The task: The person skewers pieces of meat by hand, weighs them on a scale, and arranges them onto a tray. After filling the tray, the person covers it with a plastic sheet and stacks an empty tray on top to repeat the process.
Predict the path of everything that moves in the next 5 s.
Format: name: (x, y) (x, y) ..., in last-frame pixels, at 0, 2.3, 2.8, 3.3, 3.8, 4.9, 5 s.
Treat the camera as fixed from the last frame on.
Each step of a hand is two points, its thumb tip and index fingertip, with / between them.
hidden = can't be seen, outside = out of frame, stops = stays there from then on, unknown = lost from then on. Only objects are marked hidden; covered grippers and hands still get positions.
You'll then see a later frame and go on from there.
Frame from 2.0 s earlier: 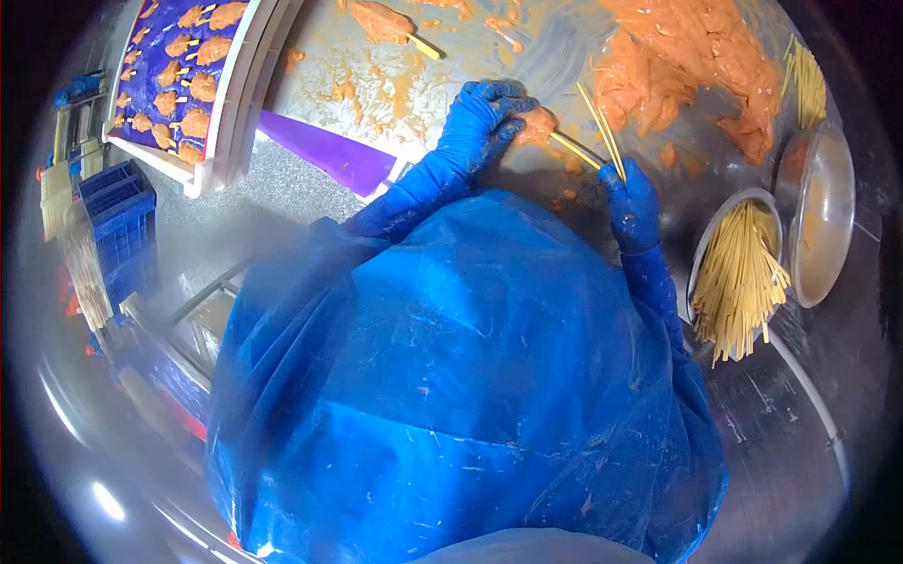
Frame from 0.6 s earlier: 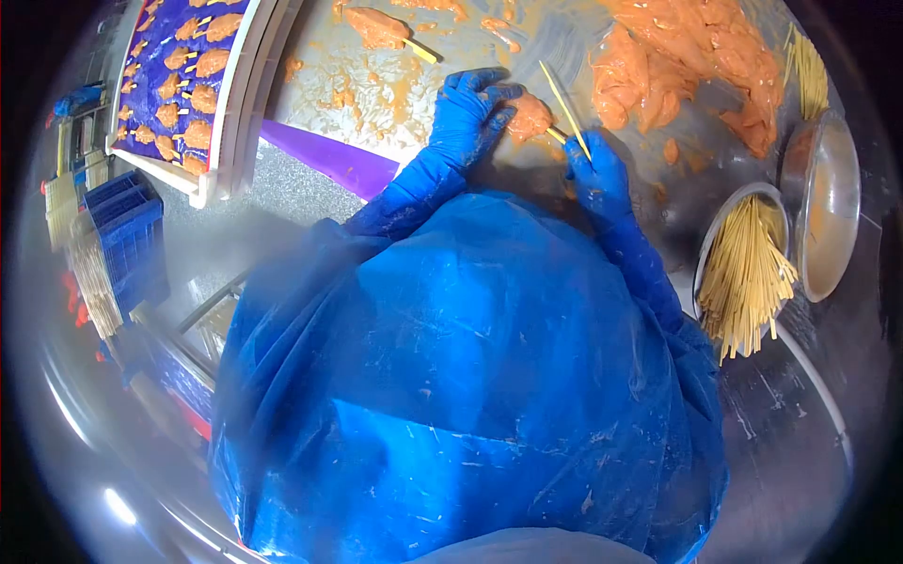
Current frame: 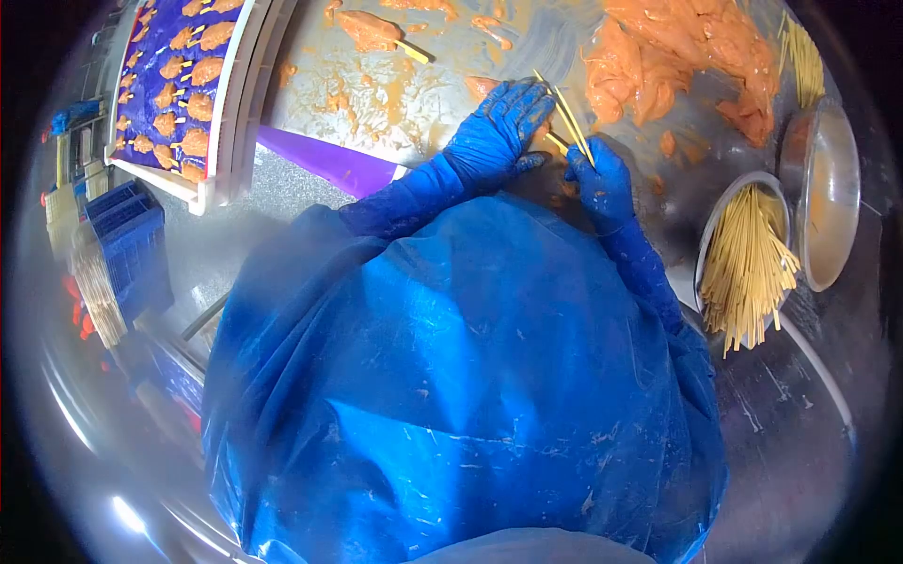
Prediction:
marinated meat skewer: hidden hidden (602, 111) (569, 141) (544, 121) (554, 126) (553, 126)
flat bamboo stick: (567, 118) (687, 111) (671, 187) (648, 178) (630, 168) (628, 161) (625, 158)
left hand: (546, 157)/(551, 99) (418, 67)/(432, 74) (568, 105)/(598, 93) (561, 123)/(578, 113) (516, 107)/(518, 87) (550, 121)/(558, 116) (549, 123)/(558, 115)
right hand: (572, 153)/(571, 159) (647, 120)/(646, 117) (645, 196)/(638, 189) (632, 195)/(626, 184) (630, 189)/(625, 185) (631, 181)/(628, 169) (630, 179)/(627, 168)

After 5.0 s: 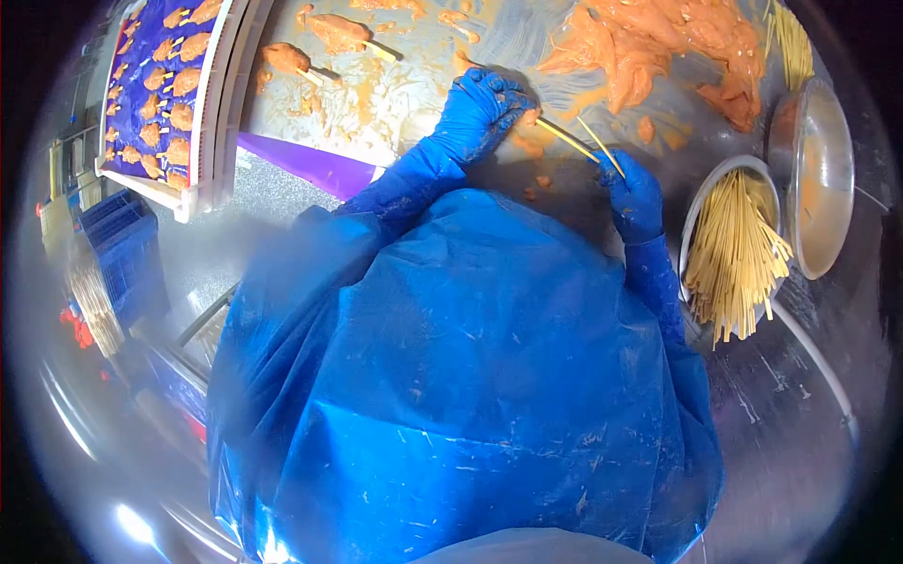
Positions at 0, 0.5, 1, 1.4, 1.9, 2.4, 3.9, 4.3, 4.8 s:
marinated meat skewer: (523, 117) (520, 110) (519, 110) (517, 107) (509, 101) (510, 98) (525, 101) stops
flat bamboo stick: (601, 147) (605, 147) (595, 143) (577, 129) (574, 130) (564, 120) (578, 117) (585, 118) (576, 116)
left hand: (518, 115)/(528, 106) (503, 109)/(516, 92) (509, 111)/(521, 93) (509, 109)/(521, 86) (488, 93)/(499, 76) (490, 98)/(501, 79) (493, 89)/(500, 79) stops
right hand: (606, 168)/(604, 157) (609, 165)/(606, 155) (600, 160)/(598, 152) (584, 148)/(578, 140) (578, 149)/(571, 142) (570, 137)/(566, 130) (580, 136)/(573, 129) (591, 135)/(587, 129) (585, 134)/(584, 131)

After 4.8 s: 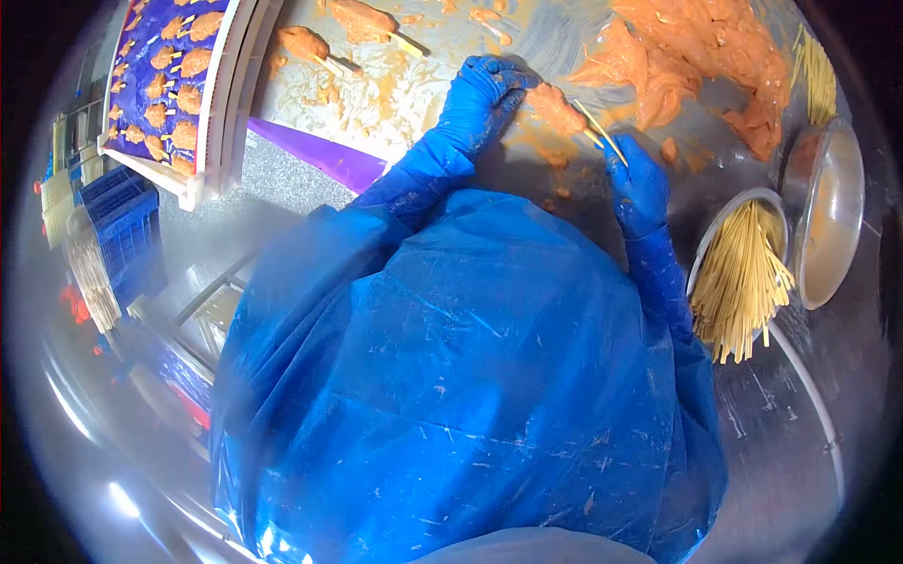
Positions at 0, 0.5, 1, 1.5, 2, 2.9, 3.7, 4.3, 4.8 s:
marinated meat skewer: (555, 110) (550, 105) (546, 102) (542, 96) (541, 99) (551, 106) (533, 88) (570, 101) outside
flat bamboo stick: (602, 131) (590, 120) (587, 118) (583, 114) (587, 118) (623, 126) (610, 121) (658, 140) outside
left hand: (521, 95)/(535, 82) (519, 96)/(532, 80) (520, 95)/(530, 77) (508, 86)/(520, 59) (506, 83)/(508, 70) (558, 127)/(562, 67) (587, 171)/(613, 130) outside outside
right hand: (610, 152)/(608, 147) (600, 142)/(598, 134) (599, 140)/(597, 134) (594, 136)/(593, 130) (596, 137)/(598, 128) (607, 148)/(607, 149) (603, 142)/(603, 140) (619, 156)/(614, 167) outside

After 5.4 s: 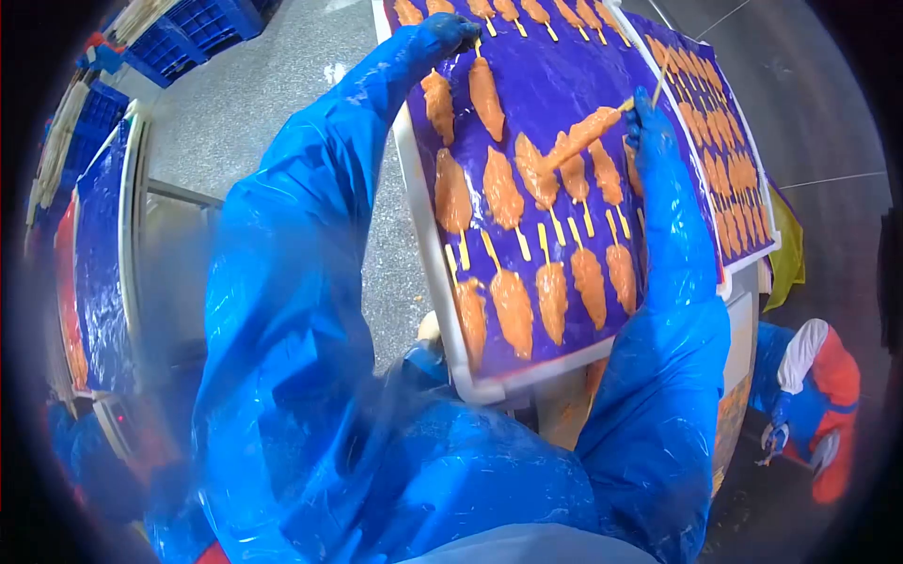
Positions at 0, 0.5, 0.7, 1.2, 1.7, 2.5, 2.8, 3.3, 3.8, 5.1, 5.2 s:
marinated meat skewer: (613, 382) (613, 382) (613, 382) (613, 382) (572, 297) (647, 128) (598, 95) (587, 79) hidden hidden hidden
marinated meat skewer: (596, 368) (596, 368) (596, 368) (596, 368) (545, 259) (571, 91) (559, 96) (555, 71) hidden hidden hidden
marinated meat skewer: (583, 137) (526, 95) (525, 90) (525, 90) (525, 90) (525, 90) (525, 90) (525, 90) hidden hidden hidden
flat bamboo stick: (659, 83) (541, 26) (583, 30) (685, 414) (577, 337) (698, 78) (695, 175) (657, 324) (612, 416) (608, 493) (601, 492)
left hand: (484, 31)/(480, 42) (475, 45)/(466, 44) (479, 56)/(490, 43) (586, 257)/(605, 248) (549, 315)/(555, 311) (560, 35)/(560, 35) (543, 43)/(544, 41) (577, 117)/(599, 119) (657, 282)/(667, 287) (616, 475)/(625, 474) (612, 469)/(618, 468)
right hand: (634, 93)/(626, 109) (524, 36)/(530, 49) (575, 45)/(569, 54) (663, 392)/(654, 384) (563, 352)/(567, 354) (685, 85)/(671, 82) (601, 41)/(602, 46) (688, 143)/(675, 147) (602, 439)/(601, 436) (596, 512)/(605, 507) (591, 511)/(599, 505)

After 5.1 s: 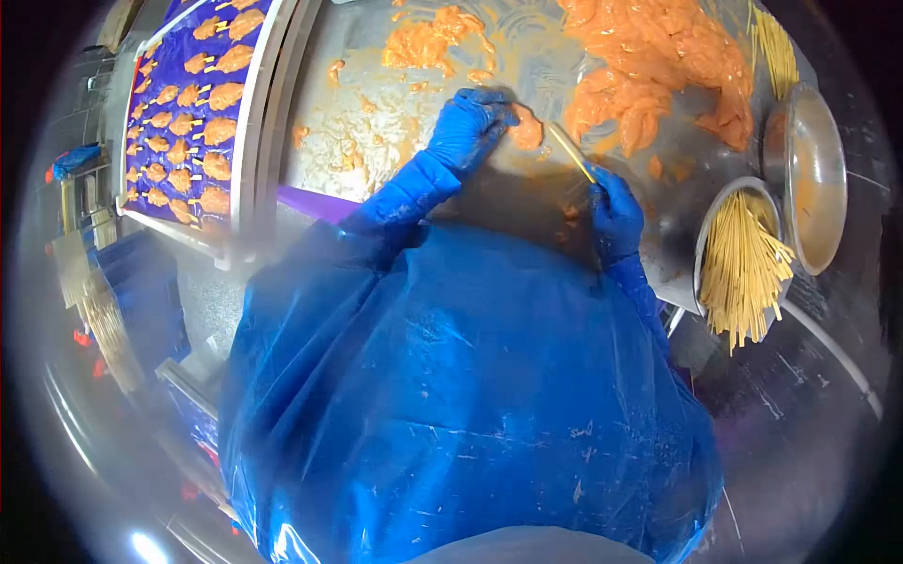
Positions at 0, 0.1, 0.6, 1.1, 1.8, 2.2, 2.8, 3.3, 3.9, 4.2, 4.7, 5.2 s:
marinated meat skewer: (523, 127) (517, 127) (526, 138) (530, 139) (521, 144) (521, 145) (522, 147) (515, 142) (505, 135) (504, 136) (505, 136) (493, 127)
flat bamboo stick: (571, 152) (564, 160) (559, 167) (560, 163) (557, 160) (554, 159) (547, 155) (544, 154) (542, 157) (534, 160) (532, 155) (524, 106)
left hand: (504, 125)/(513, 110) (496, 126)/(505, 115) (517, 136)/(524, 123) (523, 145)/(535, 132) (505, 138)/(516, 121) (506, 144)/(517, 126) (510, 144)/(519, 128) (495, 138)/(502, 123) (474, 123)/(481, 108) (478, 124)/(485, 112) (497, 148)/(510, 109) (522, 190)/(541, 135)
right hand: (596, 190)/(598, 171) (591, 194)/(591, 176) (587, 203)/(586, 187) (587, 197)/(585, 182) (585, 179)/(578, 166) (579, 177)/(574, 165) (561, 166)/(557, 155) (558, 166)/(561, 159) (555, 169)/(555, 158) (550, 176)/(547, 165) (543, 168)/(544, 161) (543, 166)/(546, 160)

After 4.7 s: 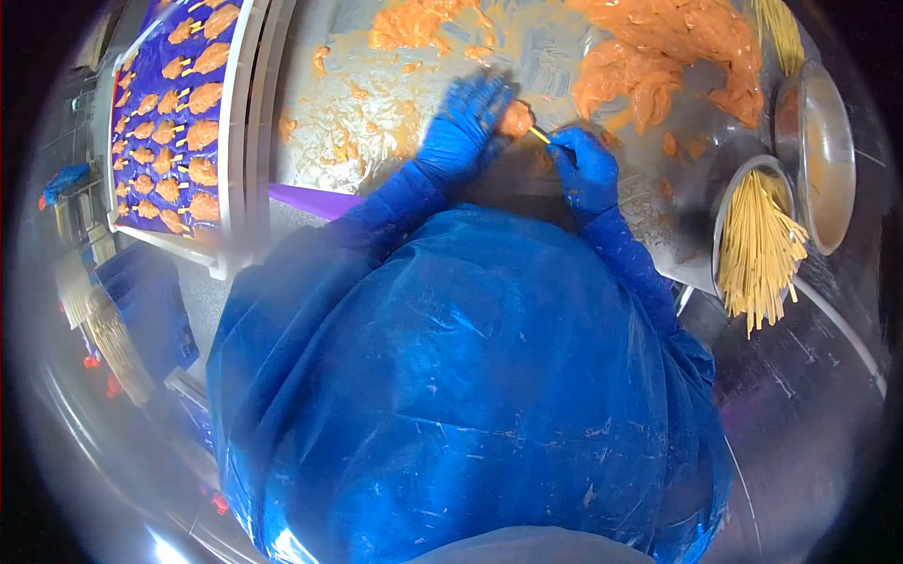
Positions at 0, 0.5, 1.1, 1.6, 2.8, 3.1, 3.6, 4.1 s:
marinated meat skewer: (509, 116) (496, 106) outside outside outside outside outside hidden
flat bamboo stick: (540, 135) (530, 83) (510, 8) outside outside outside outside hidden
left hand: (502, 129)/(515, 86) (532, 173)/(550, 114) (472, 130)/(466, 81) outside outside outside (635, 143)/(663, 135) (606, 113)/(621, 105)
right hand: (553, 149)/(554, 141) (553, 146)/(556, 139) (529, 31)/(520, 32) outside outside outside (734, 226)/(733, 227) (726, 225)/(746, 220)

